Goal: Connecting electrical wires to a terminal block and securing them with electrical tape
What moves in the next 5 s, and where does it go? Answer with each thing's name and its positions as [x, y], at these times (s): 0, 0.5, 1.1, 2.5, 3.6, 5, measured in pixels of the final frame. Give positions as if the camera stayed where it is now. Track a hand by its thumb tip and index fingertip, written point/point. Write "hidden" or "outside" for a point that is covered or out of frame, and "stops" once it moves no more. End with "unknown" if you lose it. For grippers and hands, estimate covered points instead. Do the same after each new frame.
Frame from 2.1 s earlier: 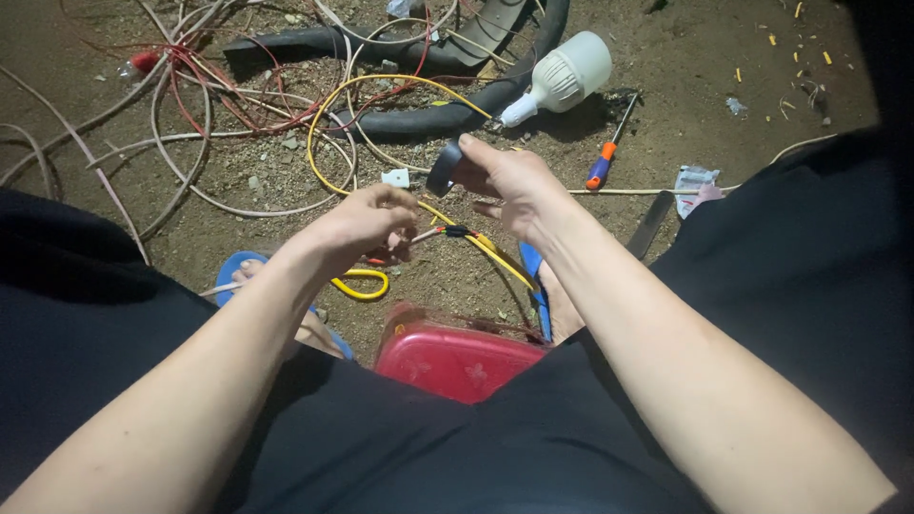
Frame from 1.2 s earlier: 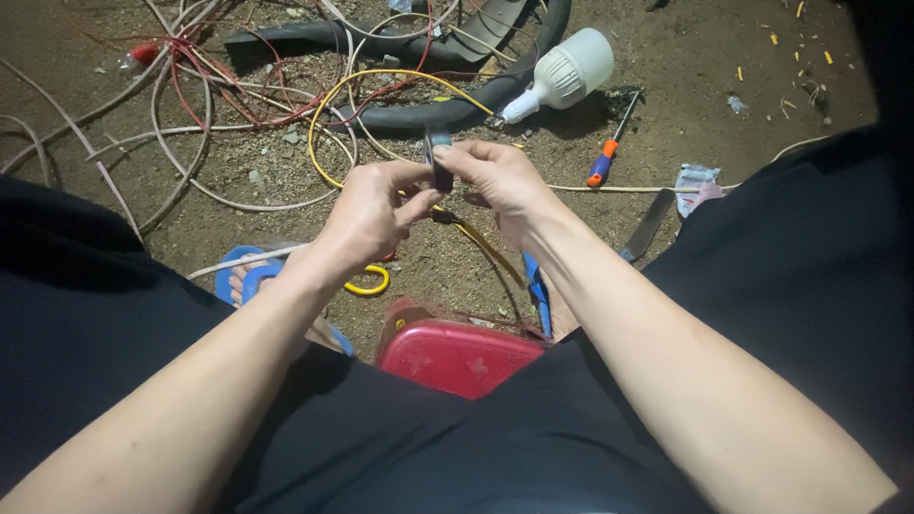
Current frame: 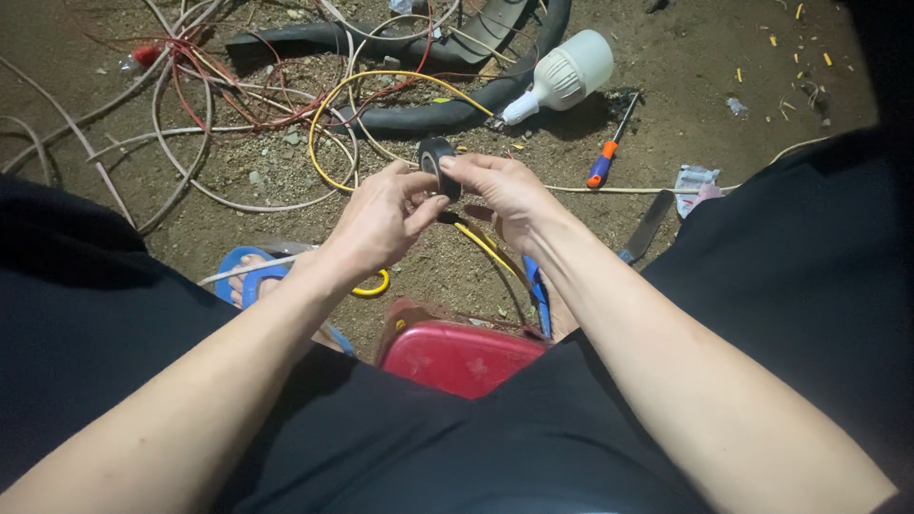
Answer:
spliced white and yellow cable: [448, 217] [450, 217] [451, 219] [472, 294] stops
left hand: [436, 202]/[441, 196] [442, 203]/[448, 189] [442, 209]/[444, 203] [420, 173]/[421, 163] [441, 206]/[431, 180] [425, 196]/[431, 172]
right hand: [441, 162]/[445, 164] [445, 165]/[448, 164] [448, 163]/[451, 167] [437, 203]/[430, 174] [439, 170]/[439, 158] [442, 166]/[442, 168]

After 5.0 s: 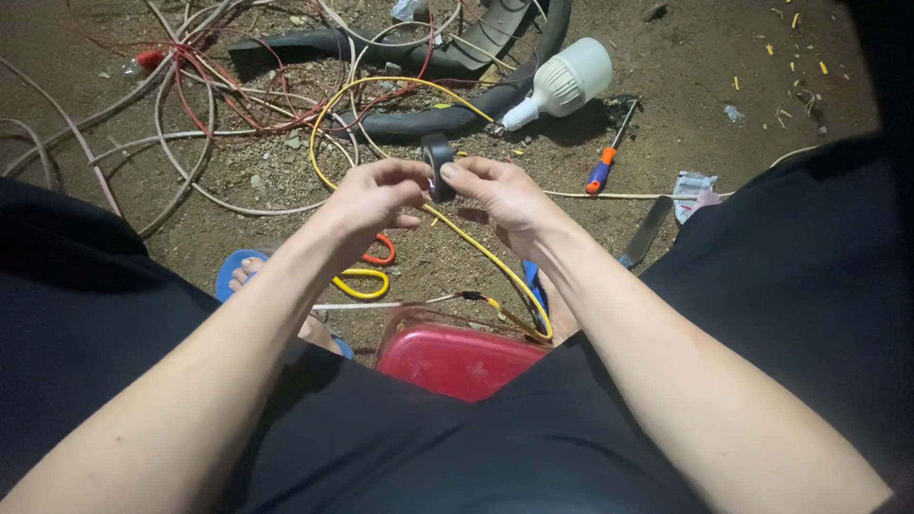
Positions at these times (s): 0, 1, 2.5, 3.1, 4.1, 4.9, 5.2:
left hand: [423, 197]/[430, 173] [437, 193]/[440, 176] [439, 214]/[447, 195] [442, 208]/[442, 194] [435, 207]/[438, 199] [437, 209]/[435, 197] [454, 201]/[439, 193]
right hand: [440, 167]/[441, 169] [444, 149]/[439, 161] [451, 149]/[451, 166] [439, 165]/[437, 162] [450, 156]/[450, 160] [446, 162]/[447, 165] [437, 169]/[435, 168]

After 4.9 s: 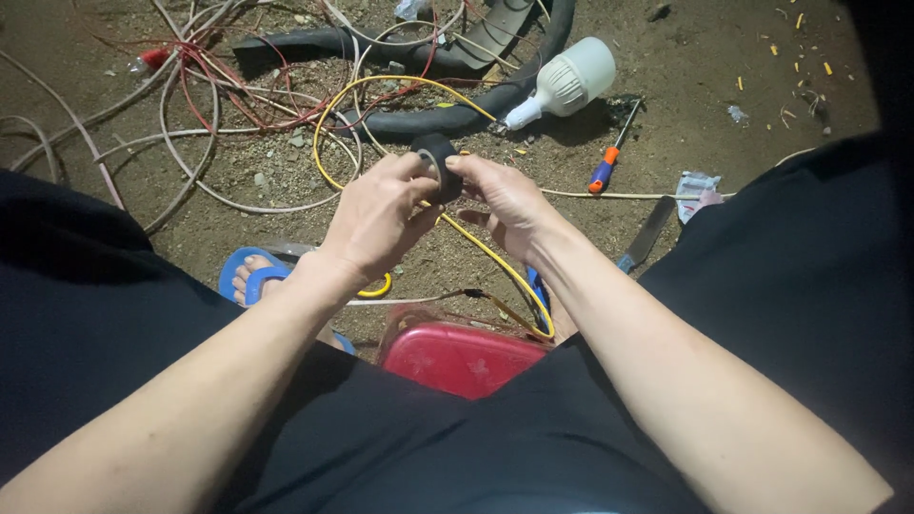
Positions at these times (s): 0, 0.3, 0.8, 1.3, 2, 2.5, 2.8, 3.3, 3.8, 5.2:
roll of black electrical tape: [437, 167] [435, 160] [429, 177] [432, 163] [431, 167] [439, 166] [431, 177] [442, 179] [425, 198] [421, 216]
left hand: [439, 208]/[438, 195] [457, 199]/[441, 191] [449, 213]/[438, 214] [450, 215]/[440, 196] [439, 210]/[433, 212] [458, 206]/[449, 197] [434, 184]/[430, 189] [431, 194]/[436, 197] [416, 195]/[419, 205] [423, 210]/[426, 219]
right hand: [448, 161]/[449, 164] [439, 168]/[437, 167] [438, 176]/[436, 168] [436, 171]/[436, 161] [439, 164]/[438, 155] [444, 157]/[444, 157] [441, 150]/[443, 164] [431, 181]/[446, 153] [444, 200]/[437, 177] [442, 214]/[432, 200]

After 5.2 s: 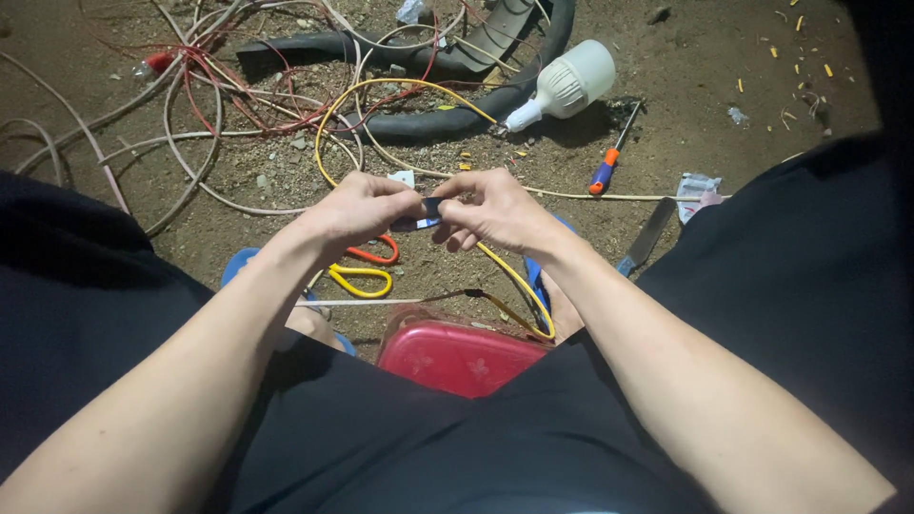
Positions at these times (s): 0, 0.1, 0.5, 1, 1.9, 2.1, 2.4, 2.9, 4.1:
right hand: [441, 214]/[432, 200] [442, 216]/[431, 202] [439, 204]/[432, 205] [459, 199]/[435, 193] [442, 194]/[437, 199] [443, 192]/[432, 193] [446, 191]/[431, 183] [444, 185]/[428, 183] [445, 204]/[424, 184]

